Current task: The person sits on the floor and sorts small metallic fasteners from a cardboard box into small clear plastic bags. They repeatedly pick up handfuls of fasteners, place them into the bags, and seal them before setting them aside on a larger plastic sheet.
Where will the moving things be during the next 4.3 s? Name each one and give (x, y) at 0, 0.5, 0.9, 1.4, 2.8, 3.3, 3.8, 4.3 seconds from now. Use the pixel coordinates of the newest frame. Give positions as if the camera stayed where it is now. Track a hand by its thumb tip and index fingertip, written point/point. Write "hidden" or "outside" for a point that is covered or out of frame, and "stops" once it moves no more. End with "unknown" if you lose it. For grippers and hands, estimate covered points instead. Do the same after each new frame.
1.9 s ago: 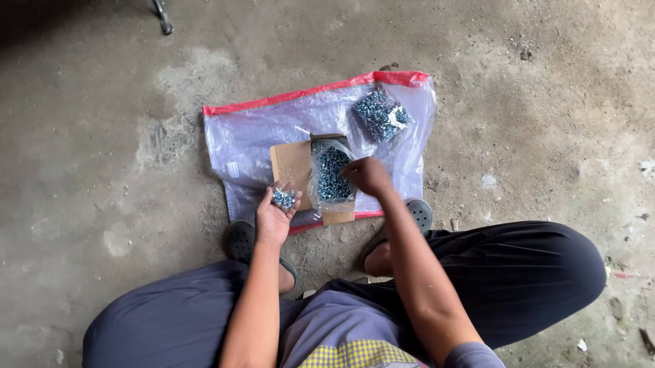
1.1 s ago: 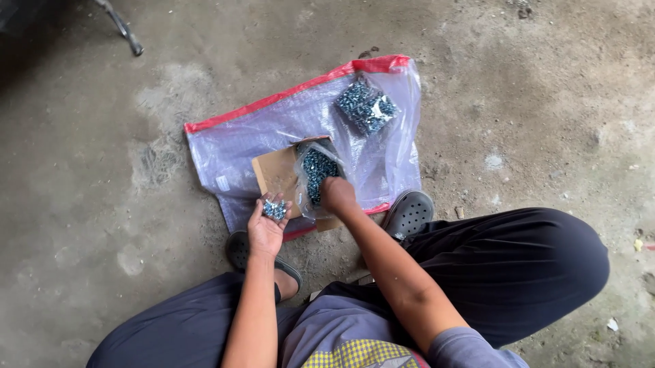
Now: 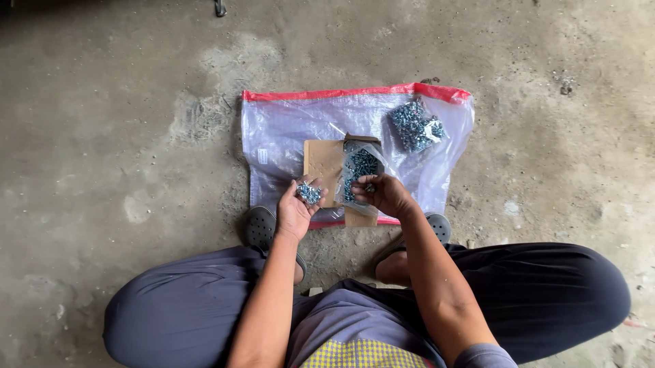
small clear bag of metal fasteners: (309, 192) (308, 196) (307, 196) (318, 191) (332, 198) (335, 194) (334, 193) (325, 186)
left hand: (293, 179)/(307, 175) (292, 181)/(307, 177) (291, 182)/(306, 179) (303, 177)/(318, 173) (322, 182)/(335, 180) (321, 178)/(336, 177) (319, 180)/(335, 177) (313, 176)/(327, 167)
right hand: (371, 180)/(360, 181) (353, 184)/(354, 183) (356, 185)/(354, 190) (372, 181)/(371, 186) (367, 186)/(359, 178) (369, 184)/(358, 171) (352, 176)/(368, 169) (371, 161)/(370, 162)

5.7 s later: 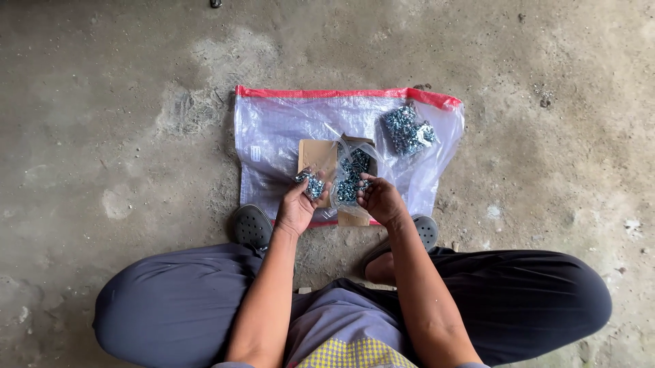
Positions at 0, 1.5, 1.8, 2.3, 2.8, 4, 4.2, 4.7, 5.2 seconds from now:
small clear bag of metal fasteners: (312, 185) (319, 191) (330, 196) (331, 194) (332, 191) (329, 190) (321, 187) (320, 176) (330, 175)
left hand: (308, 177)/(311, 167) (309, 181)/(316, 173) (321, 183)/(331, 179) (321, 179)/(333, 177) (322, 177)/(334, 174) (315, 179)/(329, 173) (320, 183)/(323, 169) (328, 178)/(324, 160) (325, 171)/(334, 160)
right hand: (371, 180)/(360, 174) (391, 173)/(387, 164) (367, 180)/(364, 172) (366, 179)/(357, 172) (364, 183)/(351, 171) (380, 144)/(372, 151) (350, 187)/(361, 180) (349, 197)/(348, 185) (360, 176)/(361, 171)

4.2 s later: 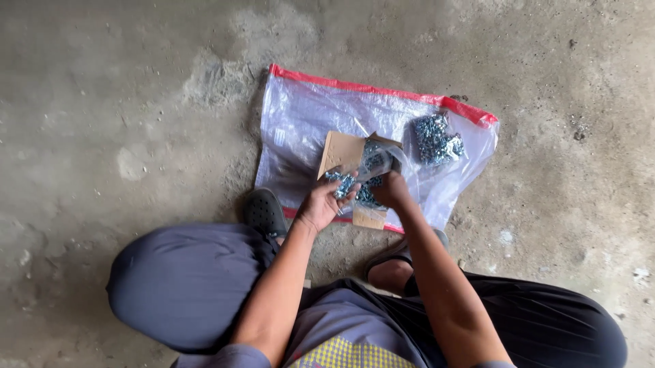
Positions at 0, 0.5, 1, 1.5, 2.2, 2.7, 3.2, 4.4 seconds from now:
small clear bag of metal fasteners: (342, 184) (343, 173) (353, 174) (344, 179) (334, 183) (330, 185) (345, 182) (350, 185)
left hand: (341, 180)/(346, 166) (351, 177)/(349, 158) (349, 169)/(360, 160) (337, 173)/(347, 164) (327, 173)/(338, 164) (324, 174)/(334, 168) (340, 170)/(350, 164) (345, 172)/(358, 168)
right hand: (367, 188)/(379, 183) (363, 197)/(363, 185) (379, 179)/(381, 174) (401, 185)/(390, 176) (405, 172)/(393, 180) (370, 192)/(373, 196) (416, 179)/(414, 177) (391, 159)/(409, 142)

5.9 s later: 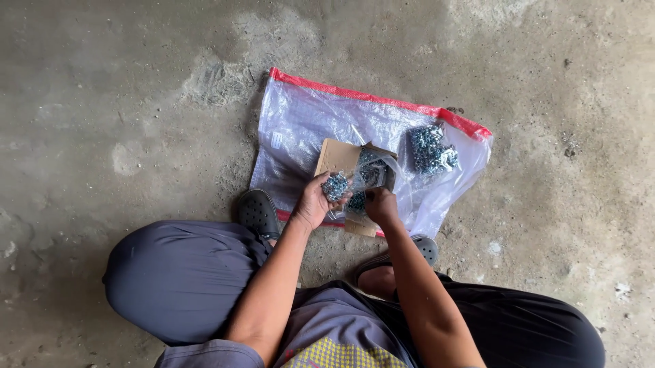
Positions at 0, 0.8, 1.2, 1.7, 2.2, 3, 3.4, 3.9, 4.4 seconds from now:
handful of metal fasteners: hidden (380, 206) (379, 205) (382, 206) (383, 205) (382, 205) (383, 204) (384, 205) (412, 200)
left hand: (331, 171)/(337, 175) (321, 179)/(329, 181) (319, 180)/(326, 181) (318, 181)/(325, 182) (319, 181)/(326, 183) (319, 182)/(325, 183) (319, 181)/(326, 183) (320, 181)/(326, 183) (329, 180)/(335, 183)
right hand: (365, 197)/(362, 193) (393, 200)/(378, 189) (396, 201)/(377, 189) (401, 194)/(381, 190) (401, 192)/(384, 190) (400, 194)/(383, 190) (397, 194)/(383, 189) (396, 193)/(385, 189) (394, 207)/(394, 198)

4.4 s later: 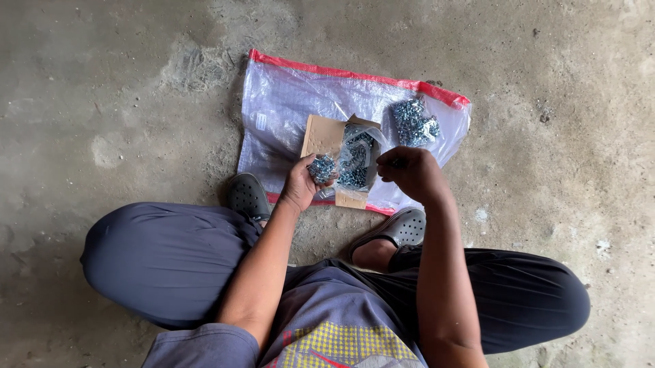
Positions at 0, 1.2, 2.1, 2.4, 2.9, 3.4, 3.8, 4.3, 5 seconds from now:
small clear bag of metal fasteners: (322, 169) (327, 167) (316, 162) (317, 162) (315, 167) (313, 170) (309, 172) (311, 172) (315, 170)
left hand: (314, 152)/(322, 156) (319, 148)/(332, 151) (304, 134)/(318, 152) (305, 135)/(319, 152) (304, 142)/(318, 157) (302, 144)/(316, 159) (297, 146)/(313, 161) (298, 147)/(315, 161) (305, 146)/(320, 160)
right hand: (380, 171)/(379, 162) (367, 148)/(365, 152) (344, 184)/(349, 179) (350, 170)/(351, 171) (378, 160)/(367, 154) (386, 165)/(371, 155) (386, 164)/(370, 155) (358, 168)/(359, 170) (361, 174)/(360, 176)

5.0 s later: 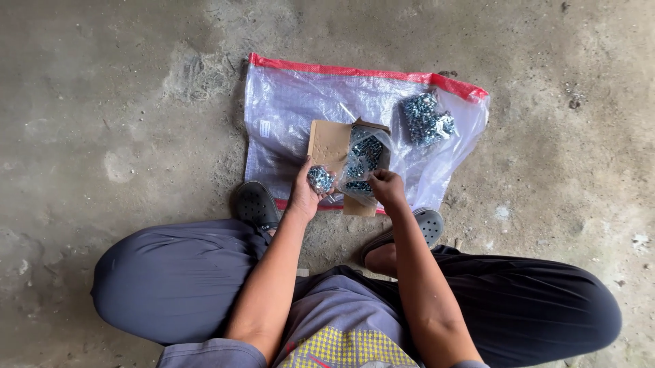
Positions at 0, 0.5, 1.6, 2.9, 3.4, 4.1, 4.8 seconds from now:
small clear bag of metal fasteners: (320, 179) (320, 179) (334, 181) (327, 168) (323, 172) (316, 178) (316, 178)
left hand: (308, 154)/(325, 167) (308, 154)/(324, 168) (322, 154)/(337, 166) (330, 153)/(327, 156) (319, 155)/(322, 157) (311, 162)/(318, 162) (309, 163)/(317, 164)
right hand: (369, 177)/(369, 179) (385, 172)/(386, 170) (362, 183)/(350, 173) (357, 180)/(363, 175) (377, 167)/(368, 163) (390, 166)/(373, 158) (392, 166)/(376, 157)

